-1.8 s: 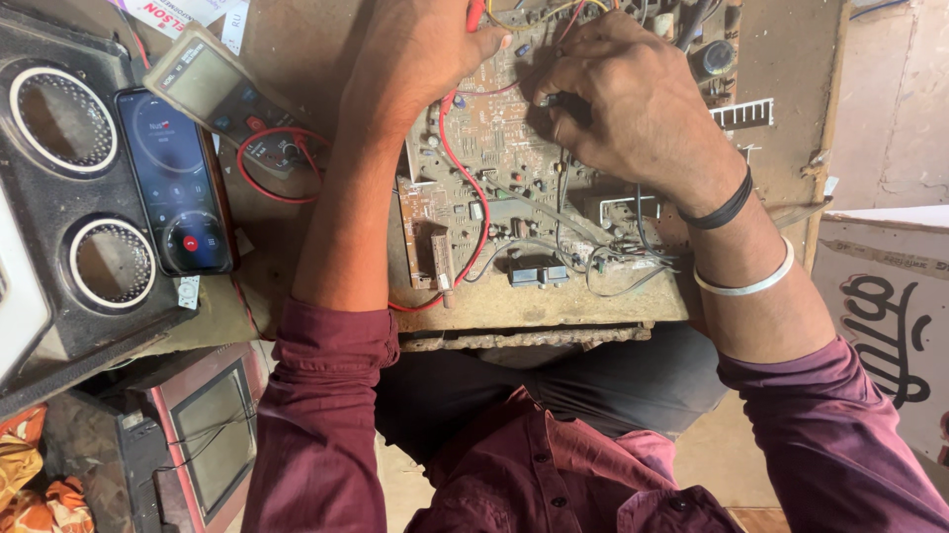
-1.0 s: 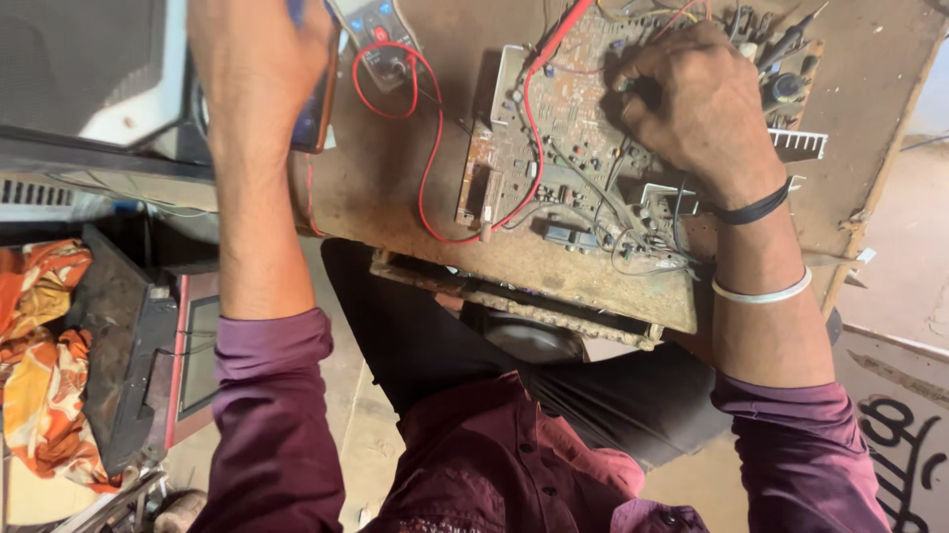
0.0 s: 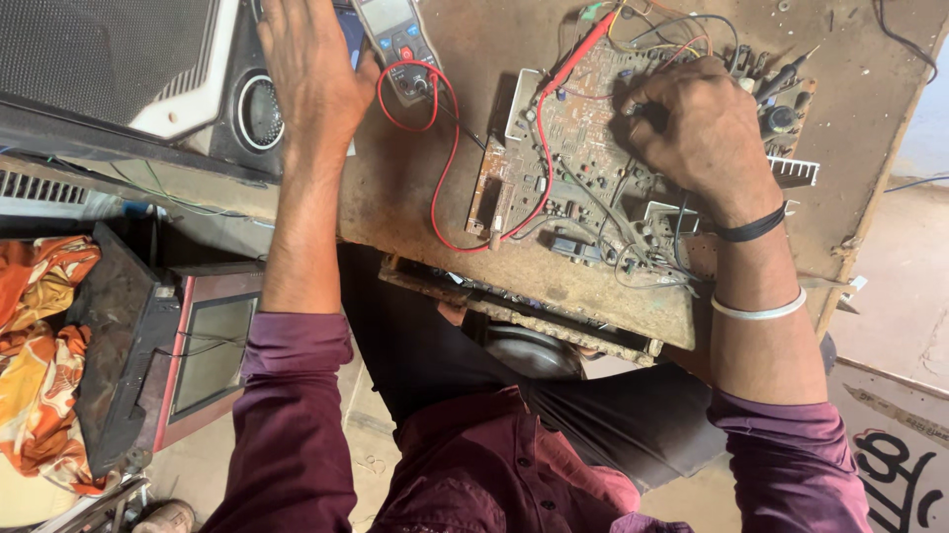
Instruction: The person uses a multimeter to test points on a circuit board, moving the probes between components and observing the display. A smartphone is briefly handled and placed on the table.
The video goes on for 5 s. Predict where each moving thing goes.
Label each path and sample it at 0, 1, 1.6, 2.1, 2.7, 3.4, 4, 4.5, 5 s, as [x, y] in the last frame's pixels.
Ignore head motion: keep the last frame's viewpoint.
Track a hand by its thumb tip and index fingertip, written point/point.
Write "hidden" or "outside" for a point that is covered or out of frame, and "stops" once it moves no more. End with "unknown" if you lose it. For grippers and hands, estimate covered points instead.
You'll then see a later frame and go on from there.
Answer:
red multimeter probe: [584, 47] [602, 42] [602, 37] [599, 40] [609, 35] [603, 45] [578, 69] stops
small black IC chip: [648, 111] [662, 114] [662, 109] [665, 86] [692, 42] [676, 80] [658, 102] stops
left hand: [369, 56]/outside [631, 13]/outside [626, 33]/[599, 9] [628, 23]/[595, 21] [628, 7]/[617, 14] [620, 35]/[622, 6] [596, 46]/[588, 48] [600, 37]/[594, 45] [600, 36]/[596, 44]
right hand: [644, 123]/[647, 103] [647, 114]/[639, 97] [656, 118]/[656, 96] [656, 99]/[668, 78] [683, 59]/[700, 25] [659, 95]/[668, 64] [661, 110]/[662, 95] stops

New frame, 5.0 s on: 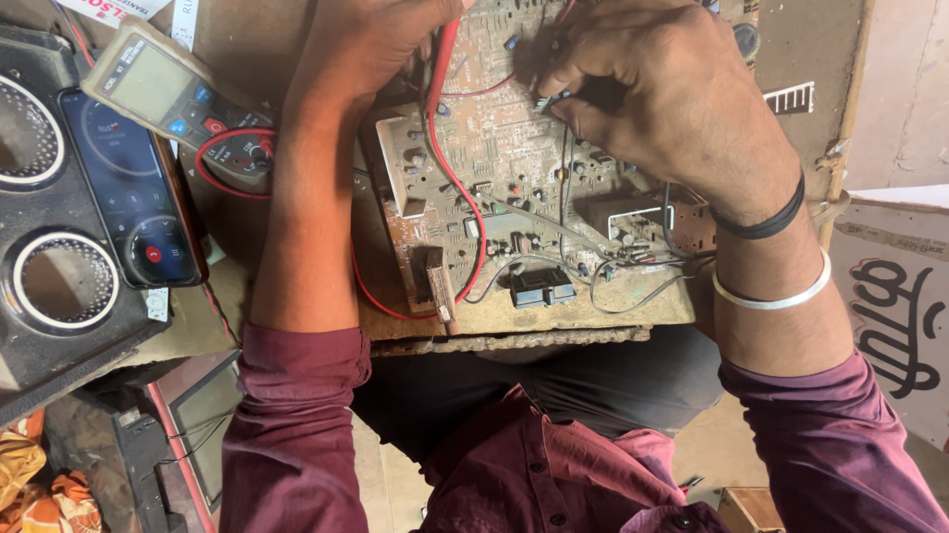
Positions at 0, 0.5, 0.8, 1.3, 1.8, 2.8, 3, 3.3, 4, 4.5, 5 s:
right hand: [568, 100]/[562, 91] [571, 102]/[559, 95] [563, 113]/[561, 100] [564, 134]/[547, 108] [565, 130]/[549, 108] [575, 126]/[546, 110] [576, 125]/[550, 108] [566, 120]/[553, 99] [567, 124]/[543, 96] [559, 125]/[540, 102] [558, 128]/[541, 102]

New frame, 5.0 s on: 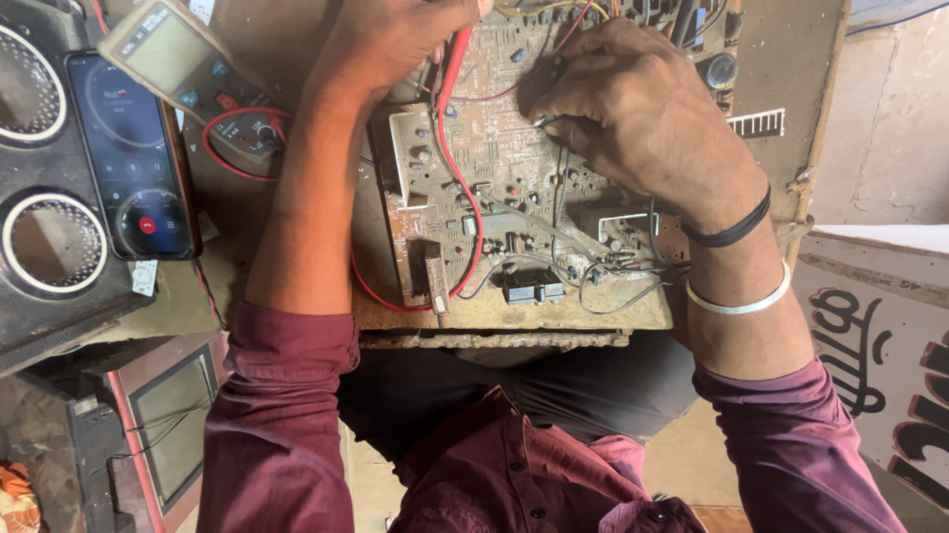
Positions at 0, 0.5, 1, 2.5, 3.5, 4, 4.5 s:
red multimeter probe: [460, 47] [461, 47] [460, 44] [459, 47] [470, 25] stops
small black IC chip: [552, 118] [550, 122] [557, 115] [560, 115] [563, 112] stops
left hand: [476, 7]/[463, 9] [481, 7]/[464, 5] [474, 8]/[461, 13] [481, 4]/[469, 8] outside outside [488, 1]/outside
right hand: [558, 137]/[545, 111] [557, 136]/[543, 110] [563, 131]/[544, 104] [560, 130]/[549, 106] [565, 125]/[544, 99] [576, 127]/[554, 100] [566, 124]/[546, 102]

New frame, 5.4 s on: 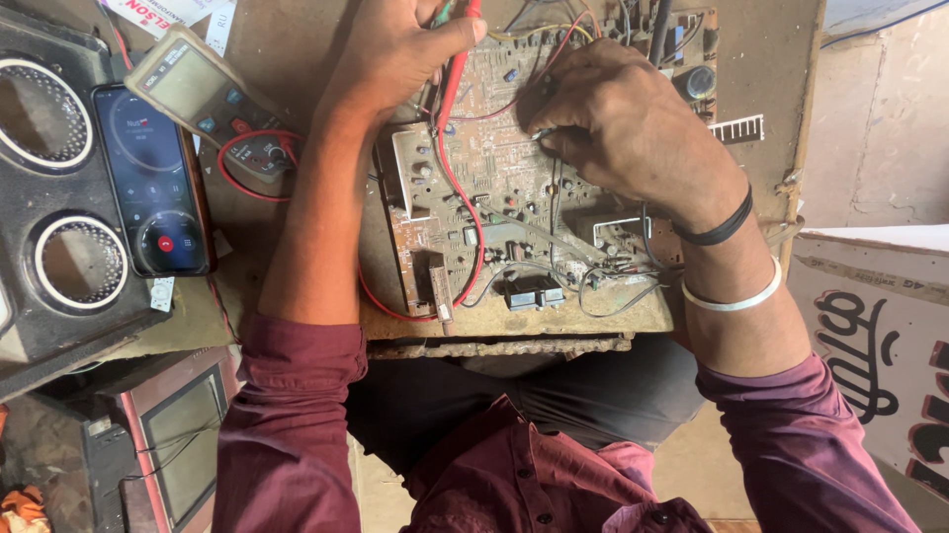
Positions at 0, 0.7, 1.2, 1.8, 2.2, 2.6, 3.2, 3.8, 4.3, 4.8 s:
left hand: [477, 31]/[465, 21] [474, 33]/[466, 16] [475, 31]/[464, 20] [475, 32]/[464, 23] [474, 32]/[468, 4] stops

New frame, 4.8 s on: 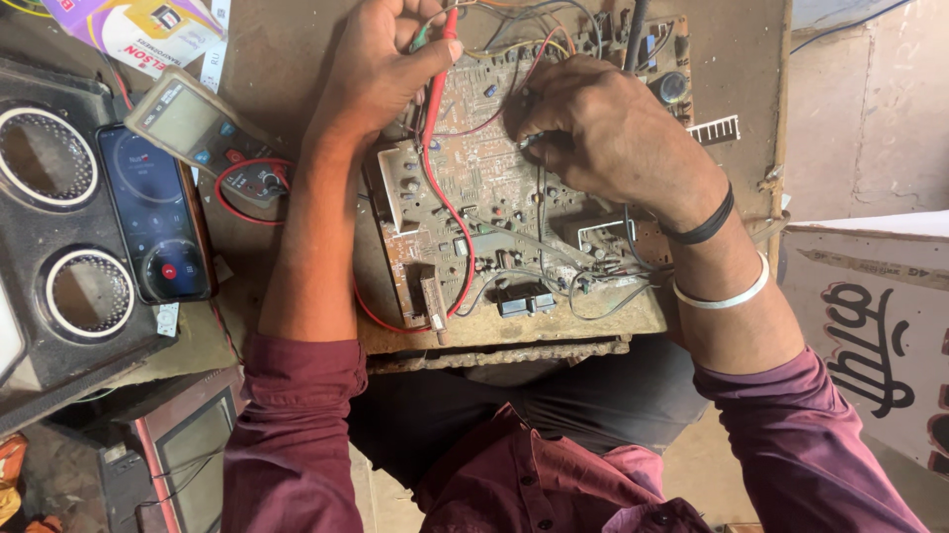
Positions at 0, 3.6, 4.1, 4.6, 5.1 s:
small black IC chip: [535, 138] [491, 133] stops
left hand: [454, 48]/[443, 22] [450, 60]/[443, 65] unknown
right hand: [538, 147]/[523, 134] [498, 139]/[489, 117] [505, 139]/[499, 117] [501, 136]/[500, 112] [499, 135]/[492, 109]

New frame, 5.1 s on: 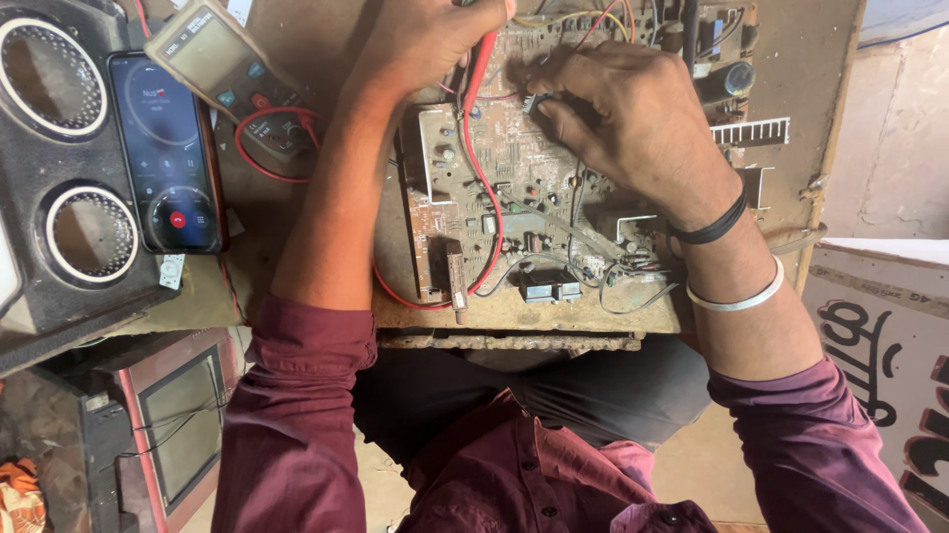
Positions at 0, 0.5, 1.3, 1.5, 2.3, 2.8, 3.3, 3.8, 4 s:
red multimeter probe: [485, 52] [492, 35] [497, 28] [497, 26] [495, 28] [493, 32] stops
left hand: [507, 4]/[493, 12] [512, 3]/outside outside outside outside stops
right hand: [548, 108]/[545, 79] [543, 112]/[530, 72] [542, 120]/[518, 87] [546, 118]/[520, 84] [554, 116]/[536, 80] [542, 119]/[523, 89] [548, 119]/[532, 93] [558, 119]/[536, 87] [558, 119]/[540, 91]

